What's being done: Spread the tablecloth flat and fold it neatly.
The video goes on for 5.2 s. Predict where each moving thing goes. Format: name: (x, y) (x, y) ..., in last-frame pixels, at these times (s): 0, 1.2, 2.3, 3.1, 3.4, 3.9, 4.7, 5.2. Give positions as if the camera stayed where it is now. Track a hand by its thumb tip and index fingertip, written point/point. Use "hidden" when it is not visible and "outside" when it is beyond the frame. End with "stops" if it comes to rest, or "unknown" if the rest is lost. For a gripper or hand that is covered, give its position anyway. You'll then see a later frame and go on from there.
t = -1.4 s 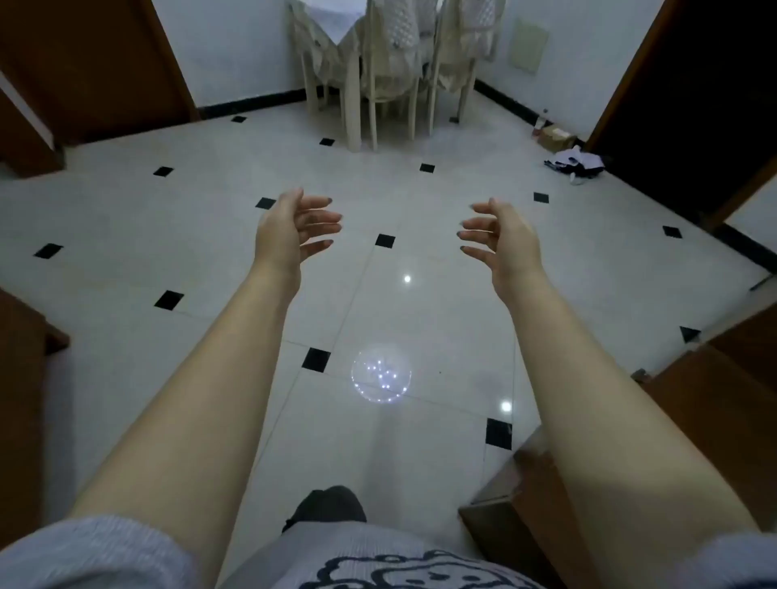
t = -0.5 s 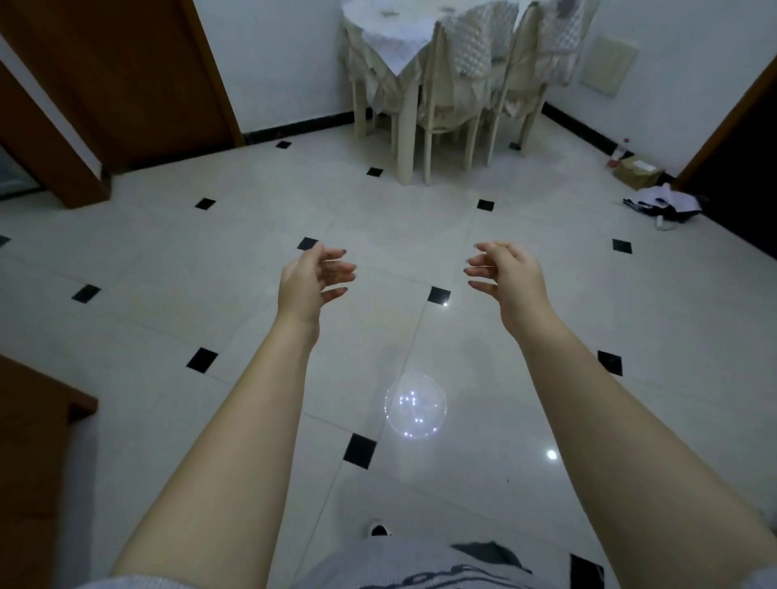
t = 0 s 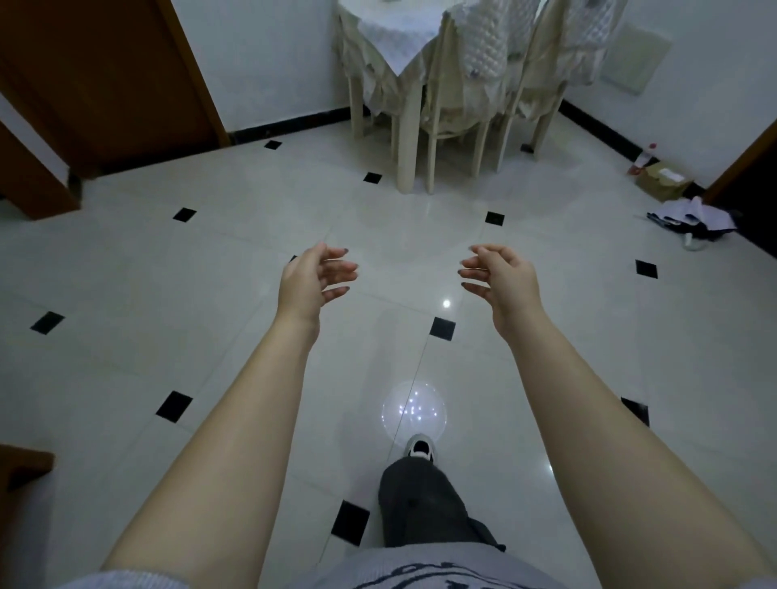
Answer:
left hand: (323, 249)/(346, 255) (284, 50)/(296, 55) outside/(288, 4) outside outside outside outside outside
right hand: (480, 255)/(470, 254) (374, 50)/(368, 51) (331, 3)/(328, 5) outside outside outside outside outside

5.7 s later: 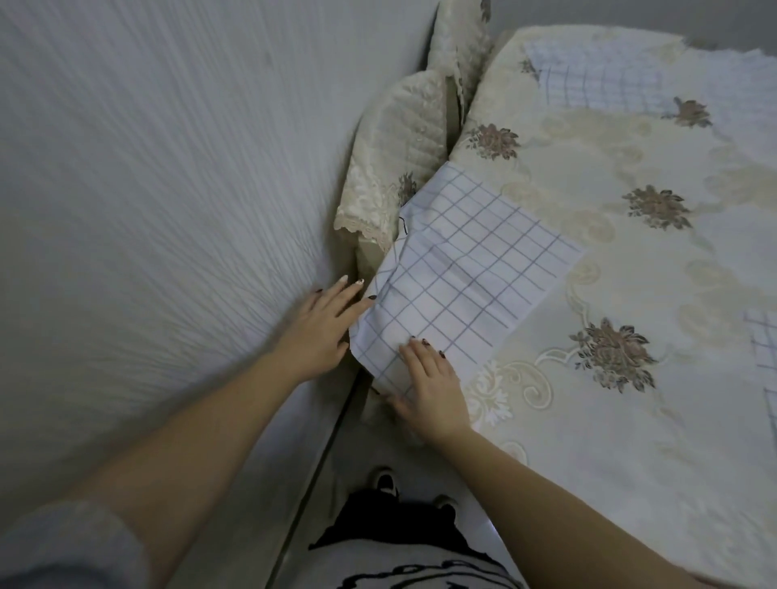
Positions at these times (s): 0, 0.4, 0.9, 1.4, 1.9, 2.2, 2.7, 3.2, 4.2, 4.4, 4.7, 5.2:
white grid-pattern cloth: (452, 277) (478, 272) (511, 273) (560, 293) (566, 291) (563, 297) (566, 295) (580, 291) (569, 310) (559, 330) (549, 329) (545, 321)
left hand: (344, 339)/(367, 294) (410, 375)/(426, 329) (475, 395)/(484, 340) (551, 401)/(555, 361) (513, 388)/(531, 347) (510, 389)/(521, 356) (478, 358)/(508, 349) (452, 303)/(451, 306) (475, 242)/(469, 246) (479, 245)/(475, 247) (486, 234)/(483, 239) (485, 237)/(485, 238)
right hand: (391, 395)/(402, 344) (432, 373)/(440, 336) (490, 378)/(500, 344) (567, 404)/(576, 367) (538, 407)/(566, 362) (529, 427)/(547, 396) (567, 426)/(563, 405) (652, 423)/(649, 424) (732, 378)/(718, 383) (714, 377)/(705, 389) (712, 351)/(701, 374) (684, 335)/(678, 346)

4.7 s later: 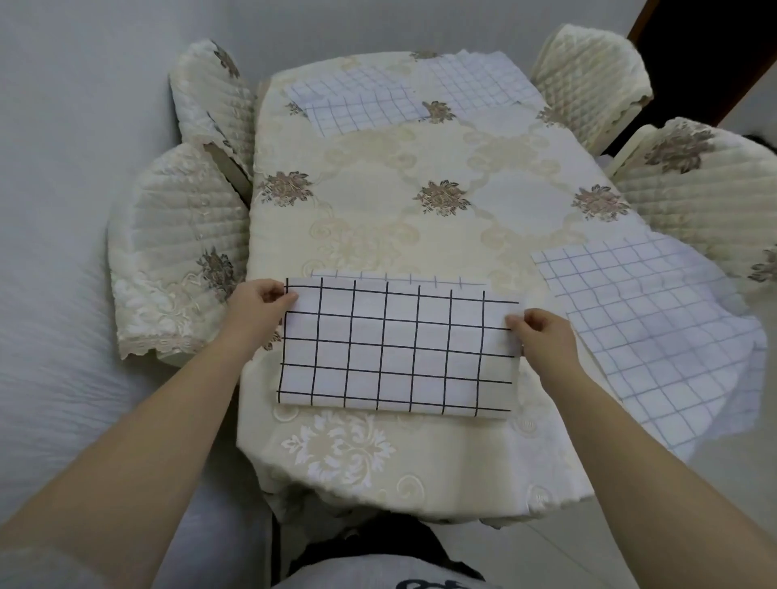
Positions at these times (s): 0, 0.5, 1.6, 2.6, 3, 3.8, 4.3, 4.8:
left hand: (294, 293)/(292, 299) (304, 289)/(302, 291) (315, 286)/(317, 277) (333, 373)/(333, 340) (326, 355)/(318, 328) (395, 337)/(388, 287) (361, 341)/(342, 286) (297, 327)/(281, 308)
right hand: (509, 315)/(514, 334) (494, 303)/(495, 314) (471, 308)/(473, 295) (457, 377)/(468, 354) (477, 365)/(494, 344) (393, 319)/(407, 282) (445, 325)/(467, 289) (479, 322)/(494, 314)

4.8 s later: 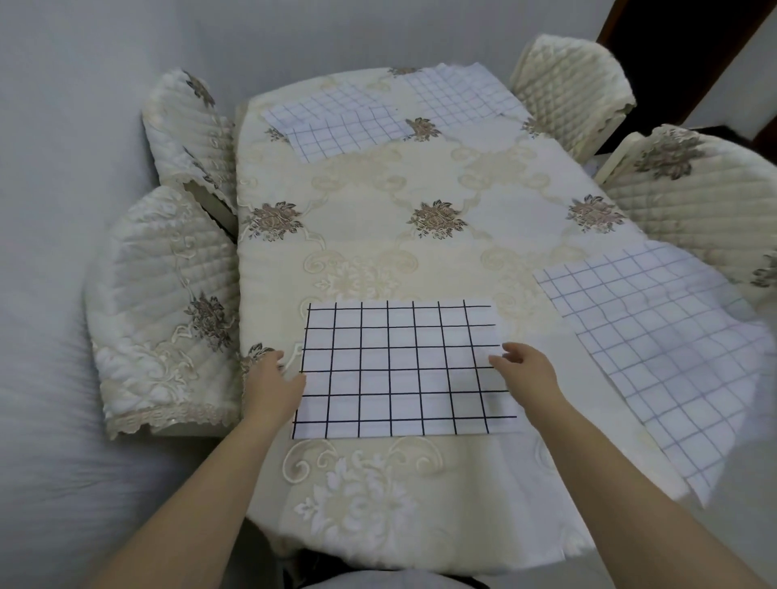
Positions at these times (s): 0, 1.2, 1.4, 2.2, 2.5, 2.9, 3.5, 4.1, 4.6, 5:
white grid-pattern cloth: (404, 368) (408, 374) (417, 368) (456, 367) (458, 382) (471, 419) (482, 418) (393, 354) (326, 308) (324, 300)
left hand: (300, 375)/(280, 354) (334, 401)/(336, 401) (345, 389)/(353, 391) (357, 363)/(379, 385) (326, 346)/(352, 383) (394, 336)/(396, 374) (444, 363)/(435, 369) (332, 336)/(335, 336) (261, 303)/(263, 305) (268, 284)/(265, 287)
right hand: (491, 355)/(504, 343) (512, 385)/(508, 400) (535, 381)/(511, 411) (491, 406)/(491, 401) (508, 420)/(505, 417) (539, 440)/(550, 439) (558, 428)/(553, 434) (458, 330)/(458, 340) (372, 267)/(368, 273) (366, 261)/(365, 266)

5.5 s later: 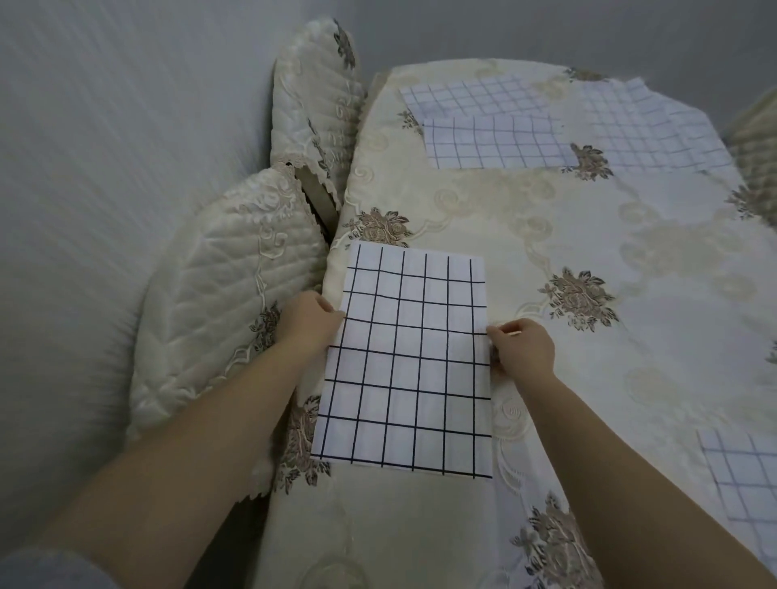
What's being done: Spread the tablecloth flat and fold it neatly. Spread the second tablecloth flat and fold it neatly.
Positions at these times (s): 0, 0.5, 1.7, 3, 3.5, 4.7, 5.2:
left hand: (342, 310)/(333, 312) (413, 340)/(405, 274) (402, 436)/(378, 367) (518, 518)/(520, 511) outside outside outside
right hand: (489, 326)/(495, 333) (408, 320)/(424, 269) (401, 424)/(425, 373) outside outside outside outside

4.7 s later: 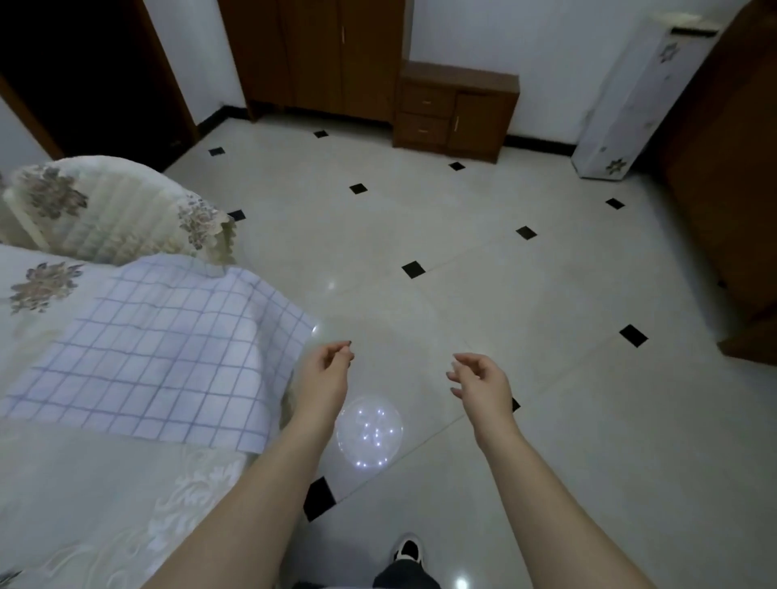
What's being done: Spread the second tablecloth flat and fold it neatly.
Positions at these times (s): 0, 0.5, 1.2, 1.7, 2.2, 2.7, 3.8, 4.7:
white grid-pattern cloth: (170, 352) (170, 352) (170, 352) (187, 339) (188, 344) (170, 348) (87, 394) (67, 382)
left hand: (348, 347)/(354, 342) (303, 306)/(306, 300) (139, 303)/(140, 300) (179, 328)/(123, 357) (163, 345)/(107, 368) (132, 357)/(70, 381) (16, 413)/outside (146, 376)/(78, 410)
right hand: (459, 365)/(454, 357) (393, 292)/(388, 289) (209, 261)/(202, 262) (180, 325)/(147, 309) (163, 335)/(128, 319) (135, 346)/(95, 331) (18, 399)/outside (151, 363)/(94, 352)

